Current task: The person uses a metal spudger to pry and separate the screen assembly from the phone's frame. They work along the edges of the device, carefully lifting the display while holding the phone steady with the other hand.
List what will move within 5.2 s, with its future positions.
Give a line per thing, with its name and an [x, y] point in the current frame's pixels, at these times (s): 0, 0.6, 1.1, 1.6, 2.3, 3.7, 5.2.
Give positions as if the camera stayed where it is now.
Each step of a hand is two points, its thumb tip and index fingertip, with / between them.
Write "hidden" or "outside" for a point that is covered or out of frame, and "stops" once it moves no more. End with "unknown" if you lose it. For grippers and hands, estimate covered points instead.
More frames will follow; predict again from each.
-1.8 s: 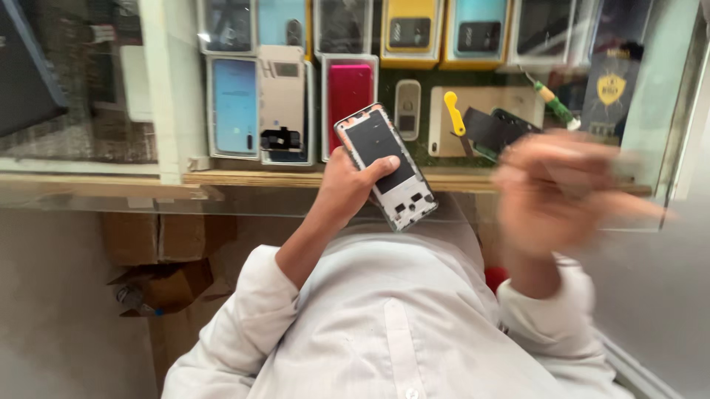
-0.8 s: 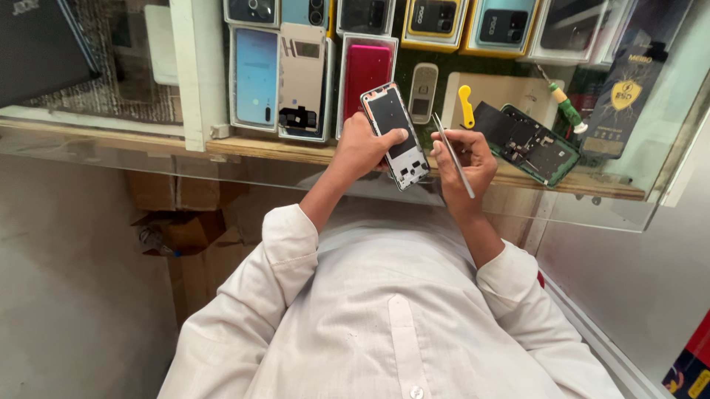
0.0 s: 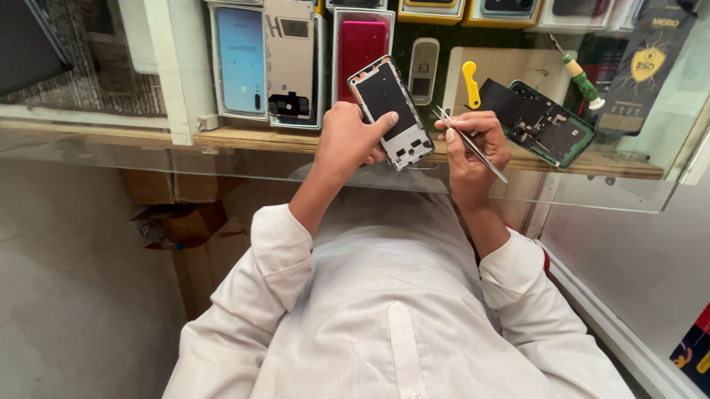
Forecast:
opened phone frame with black and silver interior: [390, 113] [395, 113] [395, 113] [395, 113] [395, 115] [397, 172] [375, 162]
metal tweezers (pry tool): [473, 145] [474, 159] [485, 160] [476, 157] [426, 165] [502, 158] [485, 165]
left hand: [395, 114]/[386, 129] [424, 123]/[420, 127] [402, 114]/[395, 130] [359, 139]/[356, 129] [385, 117]/[354, 73] [390, 140]/[394, 119] [362, 141]/[361, 133]
right hand: [451, 128]/[457, 126] [450, 146]/[460, 143] [460, 145]/[469, 145] [454, 144]/[459, 128] [390, 166]/[418, 143] [491, 143]/[473, 142] [489, 163]/[464, 145]

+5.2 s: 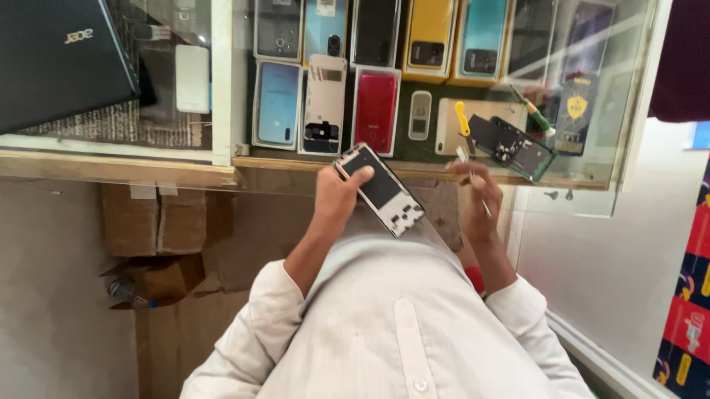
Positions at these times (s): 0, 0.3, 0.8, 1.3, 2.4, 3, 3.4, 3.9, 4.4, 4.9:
opened phone frame with black and silver interior: [379, 190] [359, 172] [381, 171] [384, 157] [381, 165] stops
metal tweezers (pry tool): [475, 184] [481, 176] [495, 151] [438, 157] [431, 190] [449, 215] [446, 216] stops
left hand: [368, 171]/[365, 166] [352, 159]/[351, 145] [383, 162]/[377, 149] [387, 147]/[380, 146] [386, 153]/[379, 156] stops
right hand: [478, 180]/[455, 171] [471, 155]/[458, 148] [487, 128]/[482, 130] [431, 153]/[430, 137] [416, 178]/[422, 178] [435, 202]/[440, 199] [433, 203]/[436, 200] [432, 204]/[438, 205] stops

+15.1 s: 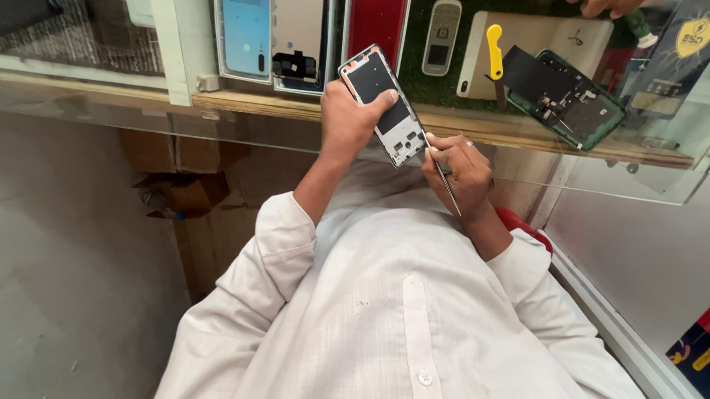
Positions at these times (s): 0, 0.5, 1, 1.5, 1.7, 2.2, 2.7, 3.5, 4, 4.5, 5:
opened phone frame with black and silver interior: [383, 105] [385, 104] [383, 104] [387, 105] [385, 104] [385, 104] [387, 104] [387, 97] [395, 84] [394, 117] [391, 139]
metal tweezers (pry tool): [443, 175] [443, 171] [442, 170] [447, 176] [443, 172] [439, 168] [473, 149] [438, 116] [463, 105] [482, 82] [435, 75]
left hand: [393, 93]/[382, 90] [394, 92]/[384, 90] [394, 92]/[384, 90] [395, 94]/[382, 90] [397, 94]/[385, 92] [394, 93]/[386, 90] [393, 93]/[386, 88] [397, 80]/[388, 78] [406, 68]/[398, 64] [398, 90]/[400, 74] [398, 117]/[399, 85]
right hand: [426, 148]/[436, 153] [426, 147]/[435, 149] [426, 146]/[435, 148] [428, 147]/[436, 151] [427, 146]/[436, 149] [423, 143]/[432, 146] [463, 129]/[457, 143] [427, 118]/[439, 114] [450, 100]/[450, 104] [449, 76]/[456, 80] [414, 71]/[417, 75]

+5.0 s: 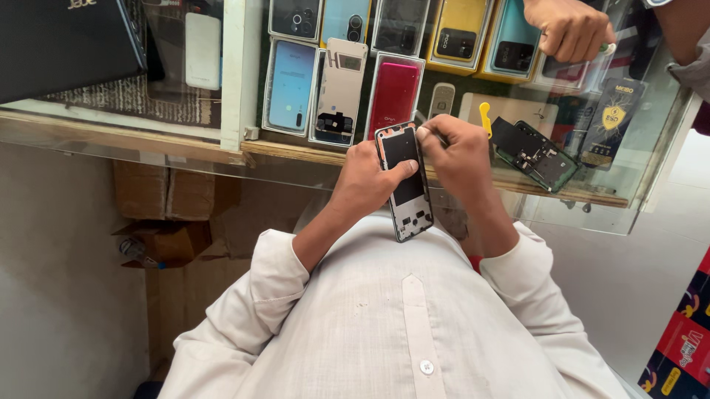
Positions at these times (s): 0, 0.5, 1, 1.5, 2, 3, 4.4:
opened phone frame with black and silver interior: [405, 182] [408, 178] [402, 160] [389, 158] [386, 153] stops
metal tweezers (pry tool): [437, 134] [445, 123] [477, 153] [435, 163] [417, 166] stops
left hand: [412, 164]/[411, 140] [417, 160]/[418, 147] [405, 140]/[401, 145] [391, 138]/[384, 144] [391, 134]/[383, 136] stops
right hand: [421, 131]/[422, 134] [423, 132]/[422, 131] [489, 138]/[453, 147] [421, 155]/[427, 151] [406, 153]/[412, 153] [405, 142]/[409, 134] [407, 150]/[414, 149]

